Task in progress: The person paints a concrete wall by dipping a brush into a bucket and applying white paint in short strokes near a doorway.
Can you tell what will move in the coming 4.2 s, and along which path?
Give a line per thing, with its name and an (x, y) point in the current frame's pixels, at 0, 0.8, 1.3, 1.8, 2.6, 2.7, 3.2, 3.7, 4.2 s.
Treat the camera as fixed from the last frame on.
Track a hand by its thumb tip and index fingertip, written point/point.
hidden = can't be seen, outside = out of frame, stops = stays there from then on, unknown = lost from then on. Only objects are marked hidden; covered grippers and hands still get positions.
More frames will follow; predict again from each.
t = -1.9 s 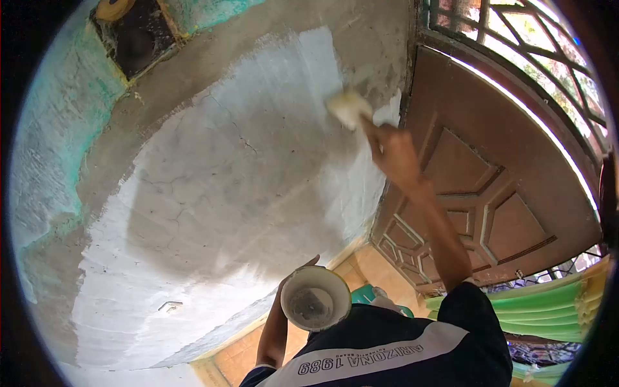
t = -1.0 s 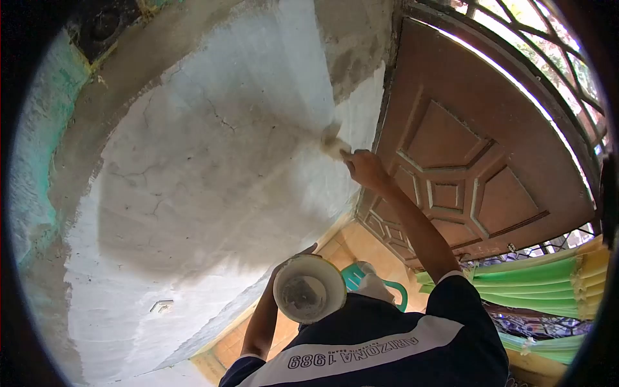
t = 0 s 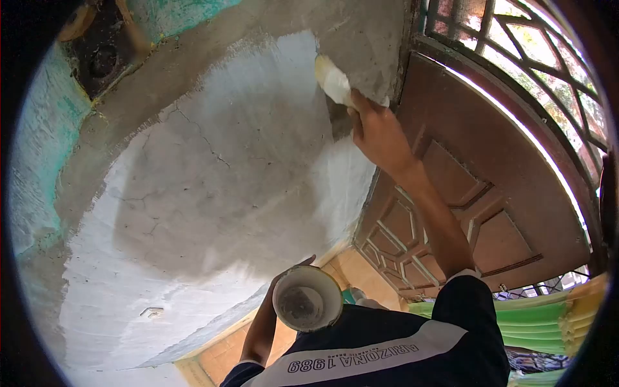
wide paintbrush: (339, 87) (355, 14) (343, 96) (330, 49) (336, 38) (335, 69) (346, 23) (345, 84) (345, 96)
right hand: (355, 116)/(354, 99) (369, 58)/(370, 41) (370, 101)/(370, 94) (356, 73)/(348, 49) (368, 63)/(357, 44) (360, 91)/(351, 74) (377, 58)/(369, 43) (377, 94)/(365, 76) (376, 93)/(364, 78)

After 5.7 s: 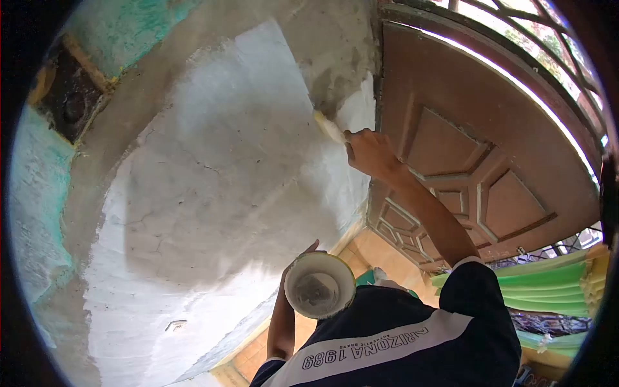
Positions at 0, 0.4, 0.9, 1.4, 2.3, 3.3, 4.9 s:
wide paintbrush: (335, 133) (322, 81) (340, 143) (326, 68) (325, 93) (306, 47) (329, 87)
right hand: (353, 145)/(350, 136) (347, 110)/(340, 97) (355, 154)/(355, 148) (345, 99)/(339, 80) (344, 120)/(340, 106) (331, 67)/(327, 56) (349, 106)/(336, 91)

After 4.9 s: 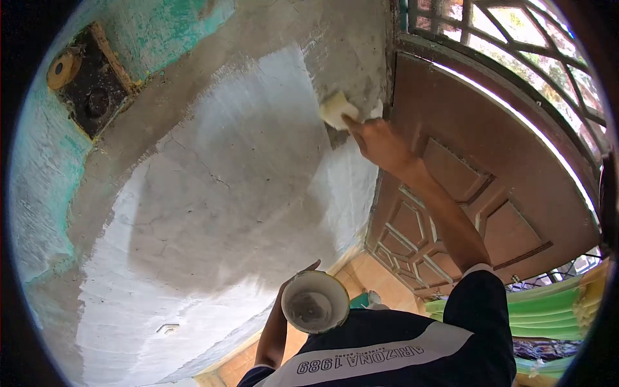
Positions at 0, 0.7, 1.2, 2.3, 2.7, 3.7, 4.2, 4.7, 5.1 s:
wide paintbrush: (342, 114) (335, 55) (348, 101) (331, 56) (326, 63) (329, 53) (340, 27) (339, 45) (329, 43)
small white paint bucket: hidden (320, 299) (318, 298) (305, 311) (300, 316) (320, 307) (322, 307) (320, 303) (322, 299)
right hand: (359, 134)/(348, 118) (359, 73)/(345, 55) (365, 110)/(356, 104) (355, 65)/(342, 56) (346, 82)/(335, 67) (347, 82)/(339, 60) (361, 44)/(357, 49) (356, 52)/(363, 72) (346, 53)/(360, 67)

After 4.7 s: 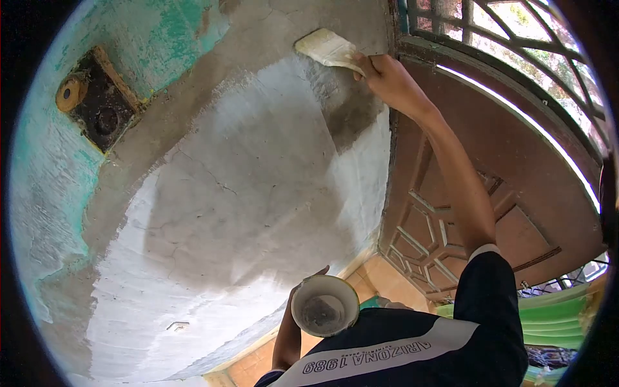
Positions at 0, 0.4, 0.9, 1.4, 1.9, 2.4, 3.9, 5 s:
wide paintbrush: (336, 53) (326, 52) (325, 55) (330, 43) (322, 58) (331, 50) (342, 29) (349, 41)
right hand: (352, 60)/(362, 79) (343, 61)/(358, 74) (343, 60)/(358, 75) (354, 48)/(357, 38) (342, 65)/(352, 61) (359, 60)/(363, 54) (366, 41)/(373, 42) (378, 59)/(381, 53)

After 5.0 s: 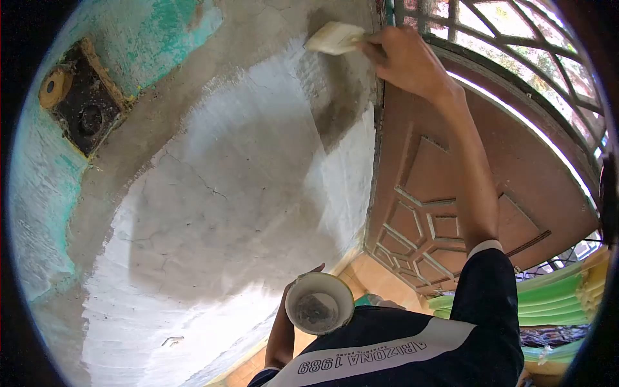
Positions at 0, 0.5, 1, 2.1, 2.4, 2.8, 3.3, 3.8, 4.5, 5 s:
wide paintbrush: (342, 39) (339, 21) (322, 35) (332, 53) (322, 60) (328, 58) (343, 73) (346, 109) (344, 116) (330, 98)
small white paint bucket: hidden hidden (306, 307) (306, 314) (312, 310) (319, 307) (328, 304) (323, 301) (324, 300) (316, 301)
right hand: (372, 56)/(374, 50) (365, 25)/(375, 21) (344, 28)/(362, 23) (356, 57)/(366, 58) (345, 69)/(351, 67) (353, 75)/(362, 79) (360, 83)/(365, 84) (364, 108)/(359, 105) (366, 113)/(356, 107) (357, 111)/(344, 101)

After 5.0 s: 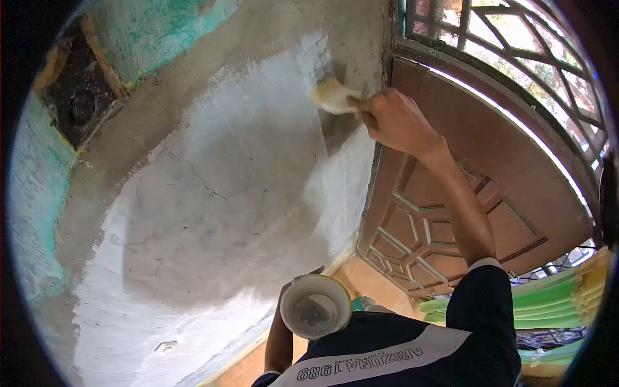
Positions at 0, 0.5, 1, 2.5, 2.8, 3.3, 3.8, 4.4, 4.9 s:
wide paintbrush: (340, 99) (337, 64) (343, 31) (349, 64) (346, 65) (353, 81) (355, 49) (344, 74) (346, 90)
right hand: (368, 114)/(355, 103) (367, 88)/(355, 71) (372, 66)/(362, 54) (378, 83)/(368, 69) (374, 93)/(360, 74) (379, 82)/(373, 70) (387, 76)/(381, 67) (372, 94)/(358, 83) (370, 108)/(358, 97)

